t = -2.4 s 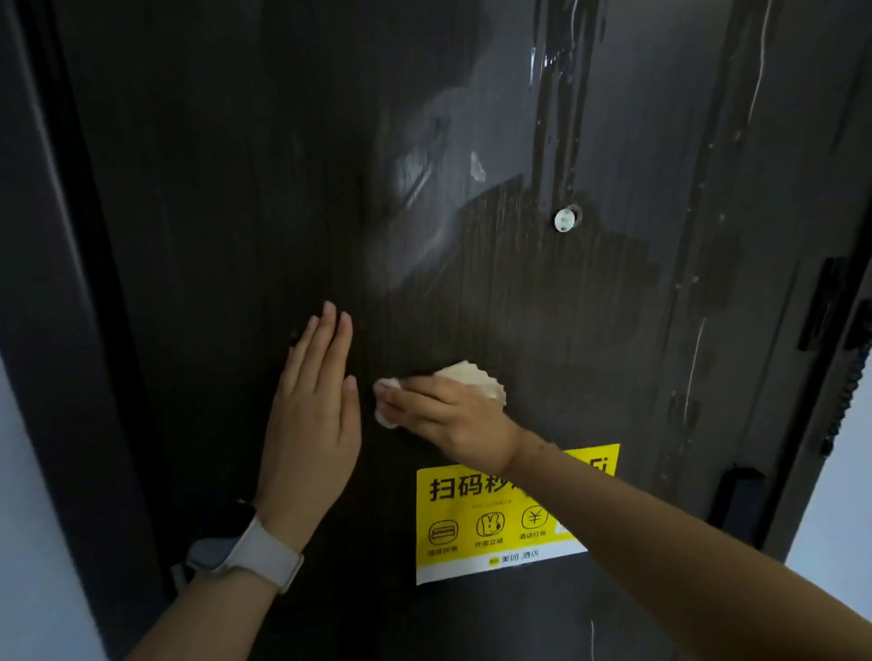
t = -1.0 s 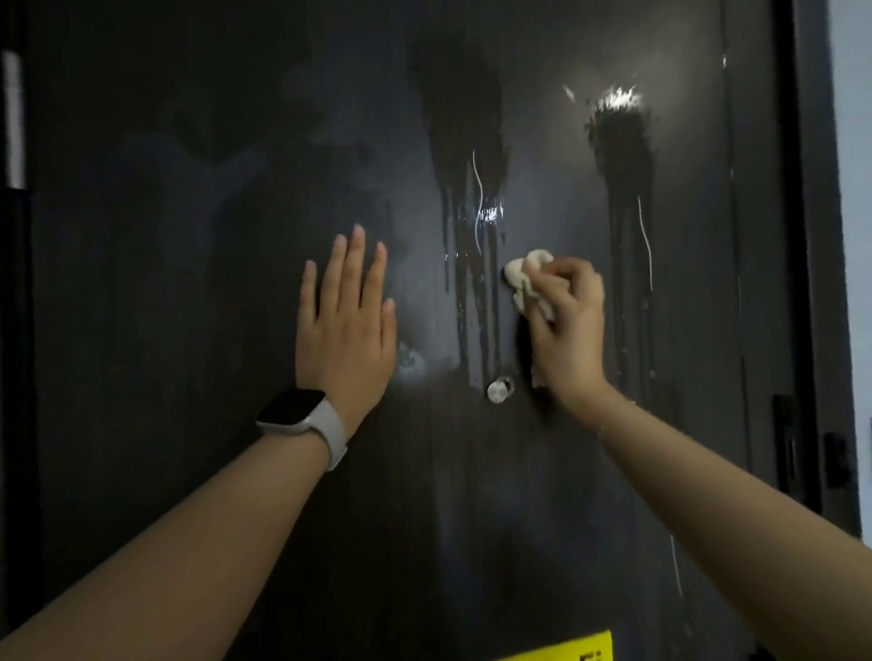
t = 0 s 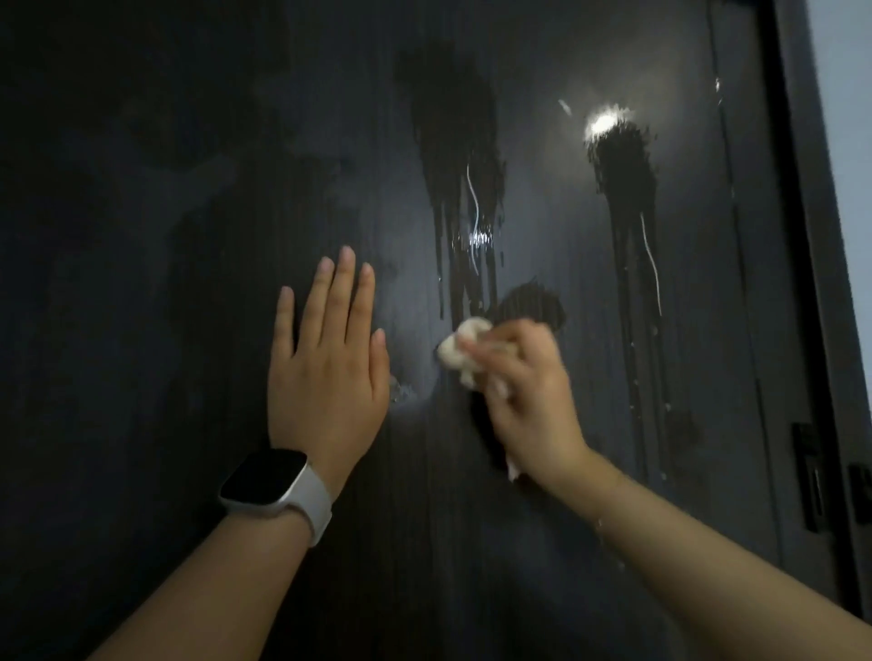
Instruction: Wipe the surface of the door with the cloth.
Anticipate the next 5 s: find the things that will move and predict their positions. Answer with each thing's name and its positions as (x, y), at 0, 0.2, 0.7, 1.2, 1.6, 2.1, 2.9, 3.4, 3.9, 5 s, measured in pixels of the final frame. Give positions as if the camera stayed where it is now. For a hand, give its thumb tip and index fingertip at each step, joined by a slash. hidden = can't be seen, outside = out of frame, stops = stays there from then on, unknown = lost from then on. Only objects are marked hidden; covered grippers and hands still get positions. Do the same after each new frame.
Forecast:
cream cloth with zigzag edges: (465, 349) (540, 262) (503, 233) (479, 311) (462, 166) (476, 202) (492, 275) (480, 238) (507, 168) (418, 178)
left hand: (374, 331)/(354, 266) (372, 332)/(347, 265) (365, 329)/(330, 268) (366, 336)/(329, 271) (364, 336)/(327, 271) (365, 332)/(328, 267) (367, 331)/(328, 265) (366, 330)/(326, 264) (362, 337)/(329, 272) (225, 233)/(189, 168)
right hand: (496, 363)/(467, 332) (542, 275)/(535, 251) (494, 242)/(493, 229) (478, 304)/(479, 295) (473, 145)/(470, 152) (475, 183)/(478, 186) (490, 268)/(494, 268) (486, 233)/(484, 235) (513, 172)/(509, 168) (429, 173)/(413, 165)

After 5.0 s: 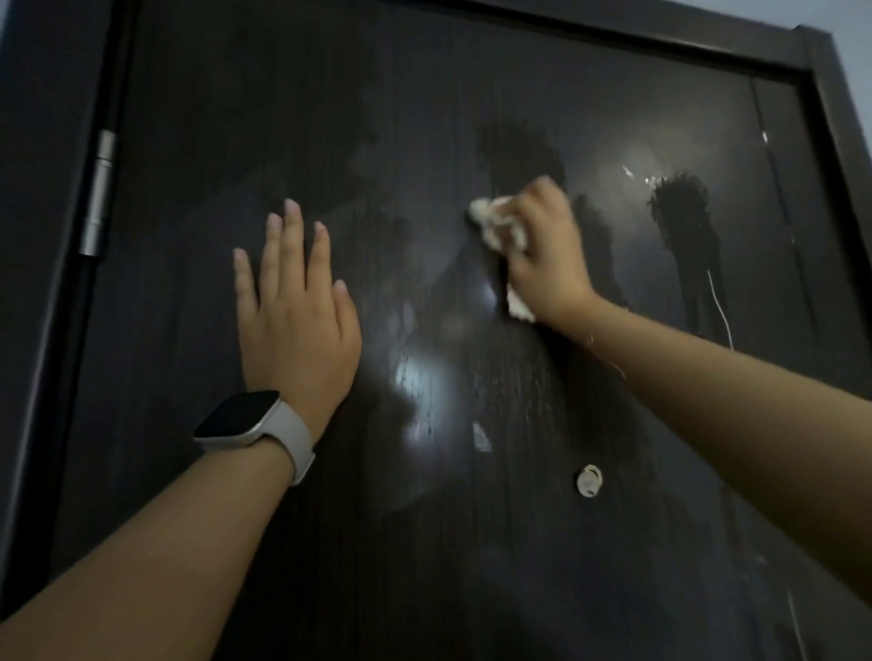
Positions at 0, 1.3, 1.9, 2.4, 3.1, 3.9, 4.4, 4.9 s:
cream cloth with zigzag edges: (501, 232) (531, 105) (385, 66) (547, 54) (563, 45) (360, 221) (341, 170) (458, 317)
left hand: (331, 280)/(306, 223) (333, 283)/(311, 231) (338, 275)/(321, 236) (337, 187)/(307, 125) (333, 186)/(302, 134) (248, 208)/(236, 165) (229, 238)/(216, 185) (319, 259)/(305, 209)
right hand: (513, 227)/(497, 220) (544, 109)/(548, 100) (399, 65)/(400, 60) (545, 67)/(561, 49) (568, 37)/(574, 41) (365, 218)/(362, 209) (349, 168)/(345, 161) (470, 316)/(454, 304)

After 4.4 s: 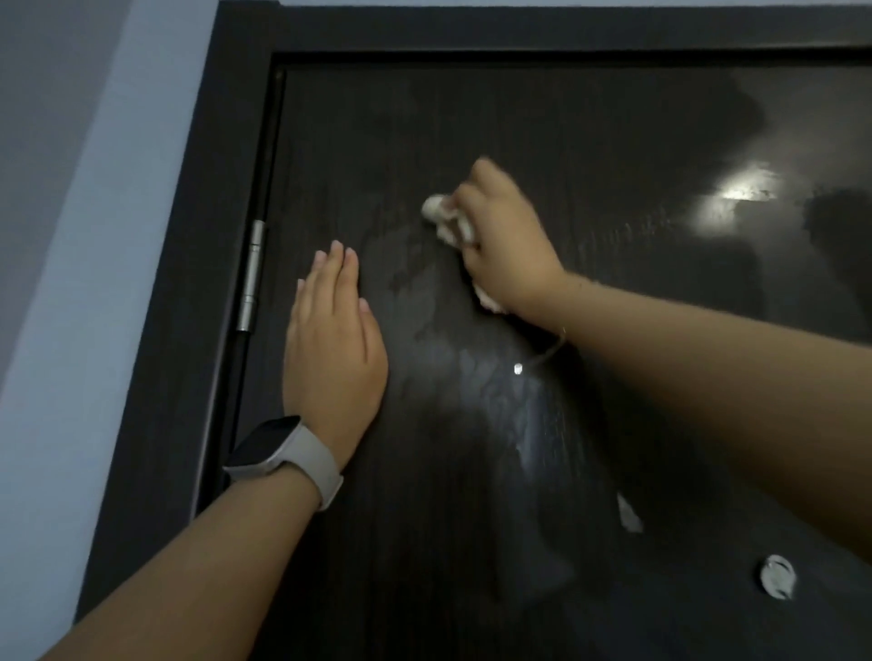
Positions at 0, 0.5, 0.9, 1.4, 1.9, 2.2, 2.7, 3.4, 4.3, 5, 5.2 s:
cream cloth with zigzag edges: (451, 225) (588, 371) outside (755, 244) (728, 173) (848, 125) (740, 106) (722, 78) outside outside outside
left hand: (354, 301)/(342, 252) (440, 316)/(424, 268) (768, 249)/(748, 200) (720, 258)/(703, 211) (726, 260)/(704, 213) (730, 257)/(709, 210) (733, 206)/(706, 162) (738, 209)/(700, 170) (841, 215)/(805, 166) (844, 219)/(808, 176) (832, 217)/(806, 175)
right hand: (459, 223)/(455, 217) (601, 370)/(582, 357) outside (759, 251)/(759, 239) (749, 180)/(742, 160) (871, 129)/(866, 115) (750, 109)/(751, 92) (732, 85)/(735, 65) outside outside outside

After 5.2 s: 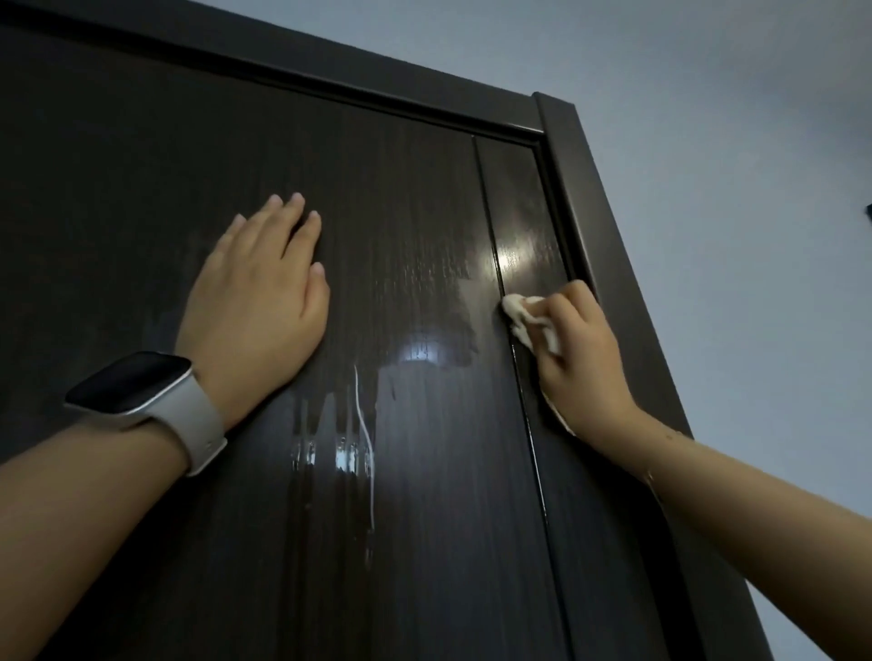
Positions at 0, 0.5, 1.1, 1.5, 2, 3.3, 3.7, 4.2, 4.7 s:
cream cloth with zigzag edges: (530, 324) (522, 161) (433, 517) (400, 343) (354, 358) (413, 555) (316, 591) (91, 214) (275, 460)
left hand: (310, 261)/(302, 212) (314, 268)/(307, 219) (292, 302)/(294, 255) (190, 421)/(182, 342) (191, 417)/(183, 339) (197, 418)/(193, 346) (261, 499)/(319, 489) (67, 152)/(75, 134) (243, 499)/(295, 459)
right hand: (537, 331)/(533, 322) (543, 167)/(532, 159) (441, 486)/(406, 480) (412, 343)/(405, 334) (352, 348)/(362, 355) (405, 538)/(401, 531) (290, 501)/(305, 489) (399, 476)/(410, 414) (405, 487)/(413, 417)

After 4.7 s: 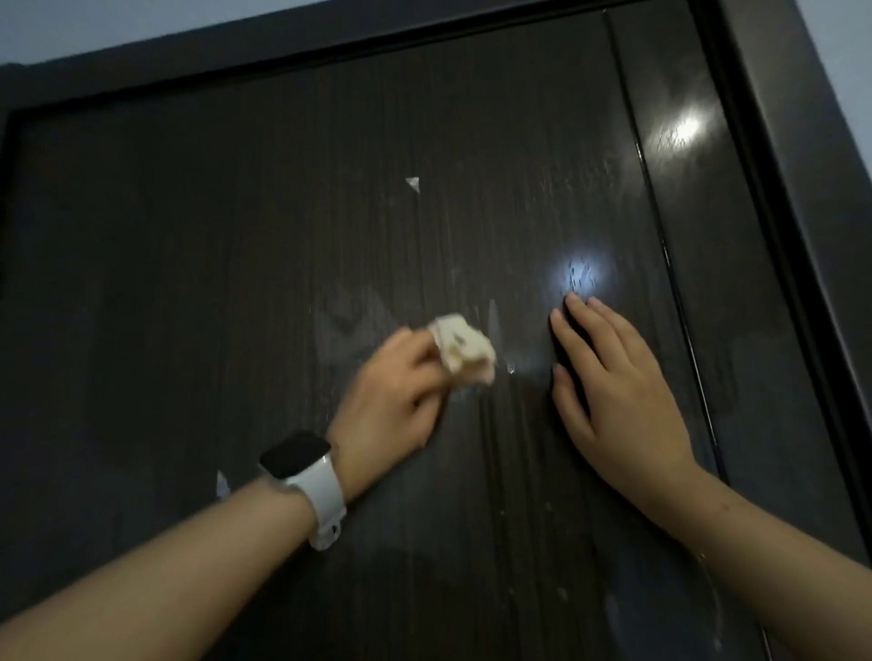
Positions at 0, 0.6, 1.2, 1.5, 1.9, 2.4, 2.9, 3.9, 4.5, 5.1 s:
cream cloth with zigzag edges: (462, 349) (453, 330) (510, 393) (532, 456) (541, 476) (616, 351) (669, 319) (842, 450) (849, 428) (396, 341)
left hand: (447, 374)/(475, 348) (465, 361)/(462, 341) (503, 408)/(509, 396) (533, 470)/(535, 450) (532, 487)/(540, 474) (610, 357)/(612, 352) (663, 321)/(656, 319) (826, 462)/(843, 458) (841, 435)/(833, 436) (390, 350)/(392, 337)
right hand: (561, 365)/(563, 313) (563, 373)/(560, 317) (711, 469)/(684, 399) (702, 472)/(686, 394) (705, 477)/(688, 397) outside/(848, 368) outside outside outside (540, 474)/(505, 422)

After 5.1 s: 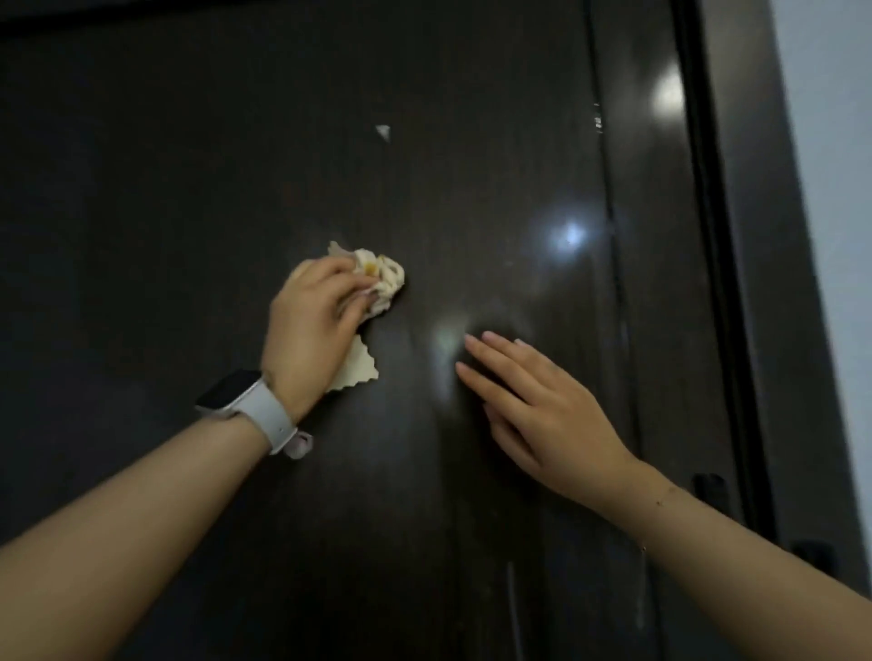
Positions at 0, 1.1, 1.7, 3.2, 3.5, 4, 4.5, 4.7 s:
cream cloth with zigzag edges: (373, 286) (388, 321) (431, 348) outside (535, 601) (506, 549) (523, 574) outside
left hand: (368, 294)/(370, 283) (369, 336)/(385, 325) (425, 361)/(431, 354) outside/(537, 659) (528, 615)/(523, 591) (503, 543)/(490, 529) (515, 574)/(506, 558) outside
right hand: (492, 405)/(465, 361) (470, 395)/(453, 349) (537, 530)/(531, 466) outside outside outside stops

